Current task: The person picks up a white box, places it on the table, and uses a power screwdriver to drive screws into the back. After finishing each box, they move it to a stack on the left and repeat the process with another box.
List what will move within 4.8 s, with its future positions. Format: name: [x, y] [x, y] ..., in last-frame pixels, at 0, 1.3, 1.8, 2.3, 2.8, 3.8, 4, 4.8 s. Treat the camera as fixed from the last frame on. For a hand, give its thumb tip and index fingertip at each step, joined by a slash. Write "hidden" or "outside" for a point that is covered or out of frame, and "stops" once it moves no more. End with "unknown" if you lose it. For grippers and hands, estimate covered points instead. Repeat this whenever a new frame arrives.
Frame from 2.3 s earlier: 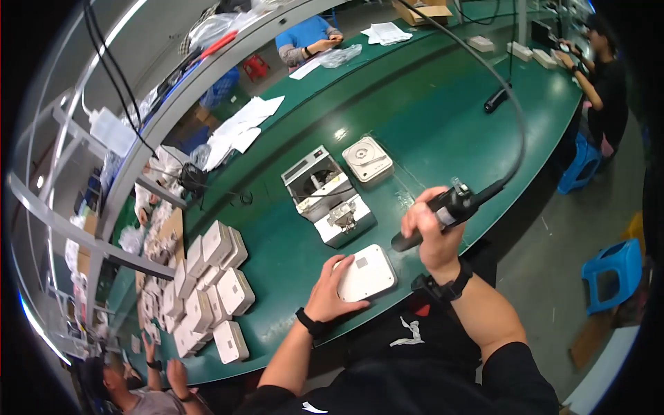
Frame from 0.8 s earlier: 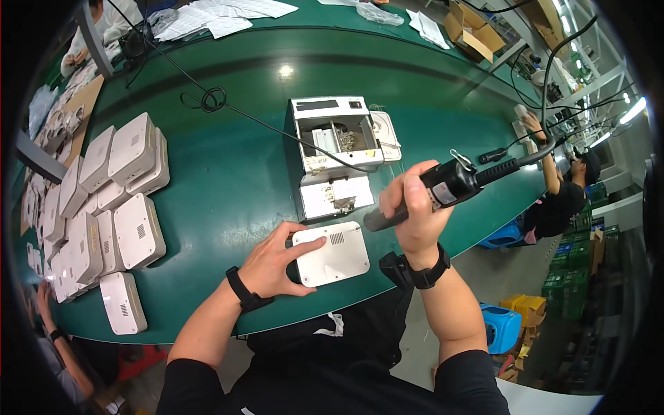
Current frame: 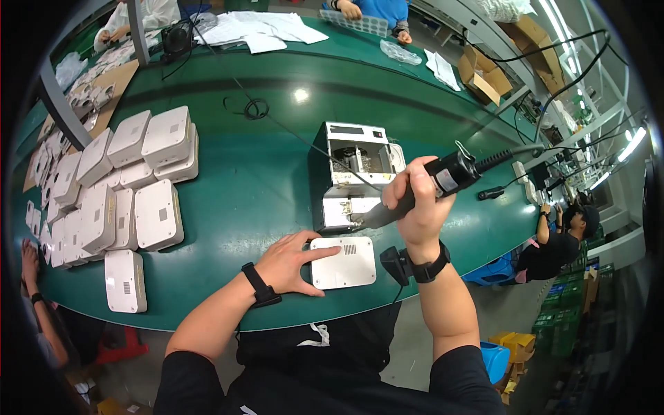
black electric screwdriver: [427, 187] [440, 191] [396, 213] [363, 221] [370, 204] [448, 270] [455, 280] [469, 225]
white plastic box: [342, 262] [337, 259] [331, 258] [319, 256] [367, 282] [338, 86] stops
white plastic box: [124, 280] [124, 280] [124, 280] [124, 280] [124, 280] [124, 280] [124, 280] [344, 276]
left hand: [321, 291]/[340, 250] [324, 289]/[342, 250] [326, 290]/[343, 252] [324, 291]/[343, 254] [323, 288]/[338, 252] [272, 195]/[258, 177] [224, 252]/[189, 224] [321, 298]/[335, 262]
right hand: [418, 166]/[413, 165] [441, 169]/[432, 168] [382, 200]/[376, 186] [328, 218]/[338, 205] [346, 201]/[350, 193] [450, 259]/[450, 255] [461, 266]/[459, 264] [457, 207]/[457, 202]

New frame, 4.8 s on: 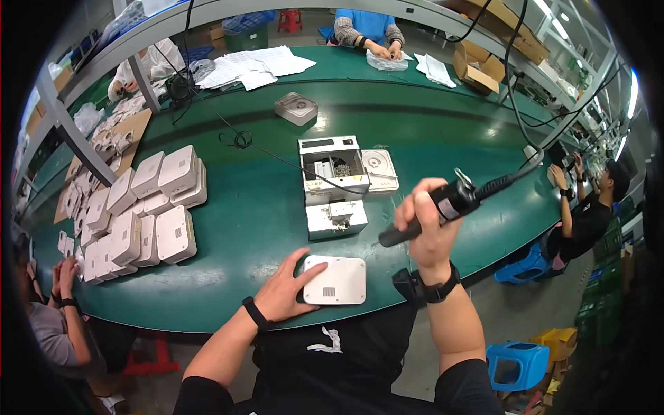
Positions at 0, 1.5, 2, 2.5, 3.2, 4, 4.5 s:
black electric screwdriver: [436, 211] [405, 200] [428, 263] [447, 284] [416, 216] [406, 191] [384, 195]
white plastic box: [334, 280] [335, 268] [332, 267] [332, 267] [334, 269] [336, 266] [336, 261]
left hand: [317, 304]/[325, 267] [320, 298]/[318, 257] [331, 281]/[333, 271] [338, 294]/[348, 279] [326, 301]/[325, 258] [326, 297]/[328, 257] [329, 292]/[328, 252]
right hand: [417, 193]/[419, 190] [391, 184]/[390, 186] [483, 250]/[446, 238] [506, 278]/[472, 262] [411, 201]/[405, 197] [393, 172]/[390, 173] [374, 174]/[370, 177]

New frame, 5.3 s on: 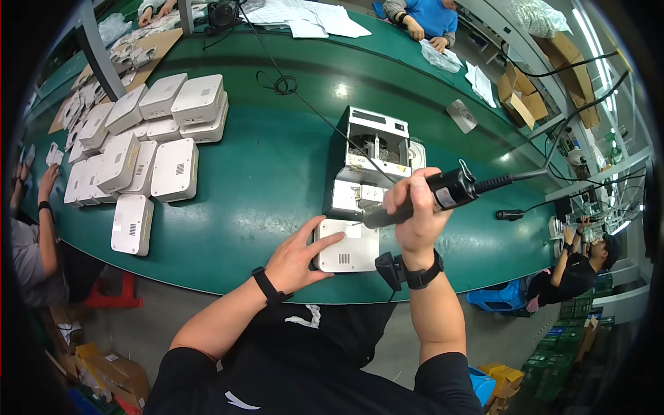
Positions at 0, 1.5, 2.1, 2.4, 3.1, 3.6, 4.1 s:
black electric screwdriver: [425, 198] [419, 197] [441, 226] [432, 246] [457, 209] [434, 240] [408, 266]
white plastic box: [347, 246] [352, 251] [329, 240] [331, 241] stops
left hand: [330, 274]/[343, 236] [336, 271]/[351, 237] [314, 265]/[325, 227] [313, 266]/[324, 228] [317, 267]/[329, 229] stops
right hand: [423, 179]/[418, 181] [399, 180]/[401, 176] [436, 205]/[430, 203] [426, 232]/[422, 224] [452, 185]/[447, 179] [434, 222]/[424, 211] [393, 264]/[394, 246]

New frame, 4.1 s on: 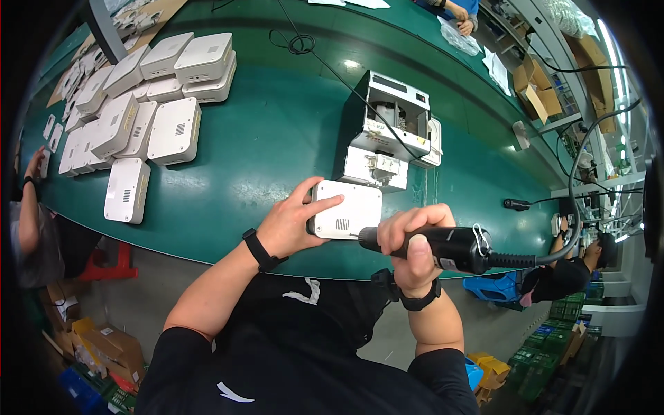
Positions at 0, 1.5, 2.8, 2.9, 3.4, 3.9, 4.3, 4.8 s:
black electric screwdriver: [427, 245] [415, 231] [461, 240] [452, 226] [455, 239] [458, 249] [483, 183] [469, 174]
white plastic box: [347, 212] [350, 212] [296, 144] [312, 93] [425, 42] stops
white plastic box: [127, 190] [127, 190] [127, 190] [127, 190] [127, 193] [267, 227] [352, 221] [348, 214]
left hand: [325, 238]/[344, 200] [337, 241]/[354, 201] [266, 151]/[280, 157] [278, 127]/[287, 127] [145, 204]/[119, 185] [254, 264]/[258, 215] [327, 250]/[356, 211] [323, 242]/[351, 203]
right hand: [413, 241]/[413, 222] [399, 229]/[395, 204] [463, 221]/[462, 220] [447, 208]/[447, 210] [448, 221]/[452, 220] [447, 241]/[455, 230] [474, 155]/[475, 155] [457, 148]/[457, 147]

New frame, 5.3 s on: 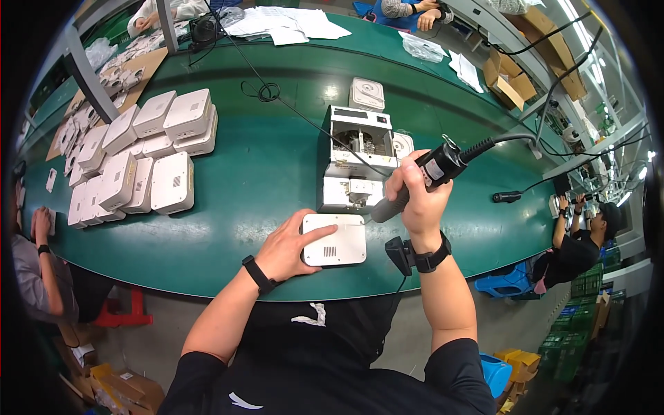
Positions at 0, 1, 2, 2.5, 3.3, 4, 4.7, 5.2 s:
black electric screwdriver: [421, 181] [416, 185] [416, 179] [408, 183] [416, 173] [396, 170] [438, 211] [423, 226]
white plastic box: [334, 240] [334, 240] hidden hidden [357, 240] [358, 241] [353, 242] [353, 242]
right hand: [406, 163]/[405, 163] [402, 171]/[403, 175] [398, 163]/[399, 163] [391, 167]/[393, 168] [400, 155]/[399, 158] [376, 154]/[376, 156] [461, 189]/[438, 180] [426, 209]/[414, 197]

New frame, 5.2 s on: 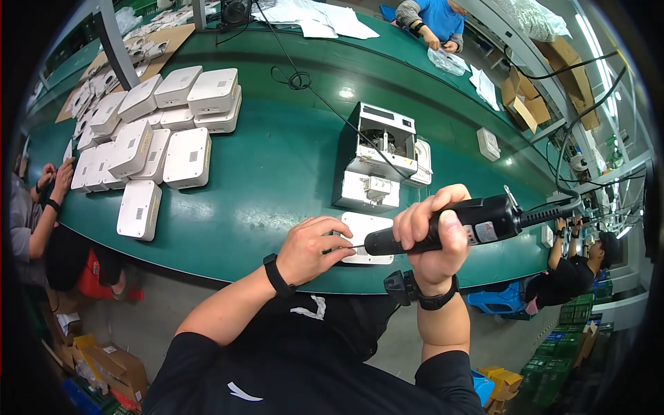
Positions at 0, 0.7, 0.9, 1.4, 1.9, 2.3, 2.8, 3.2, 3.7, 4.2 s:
black electric screwdriver: [446, 227] [422, 196] [416, 196] [411, 198] [457, 174] [449, 198] [440, 231] [435, 234] [448, 168] [427, 237]
white plastic box: [367, 239] [365, 239] [364, 240] [364, 240] [340, 231] stops
left hand: [350, 254]/[349, 244] [344, 270]/[367, 229] [344, 268]/[367, 231] [341, 267]/[369, 233] [320, 258]/[341, 224] stops
right hand: [452, 212]/[440, 199] [405, 183]/[407, 172] [398, 182]/[402, 173] [388, 184]/[395, 178] [450, 151]/[449, 148] [440, 180]/[437, 178] [431, 218]/[431, 212] [421, 221]/[422, 217] [442, 148]/[437, 150] [422, 228]/[420, 214]

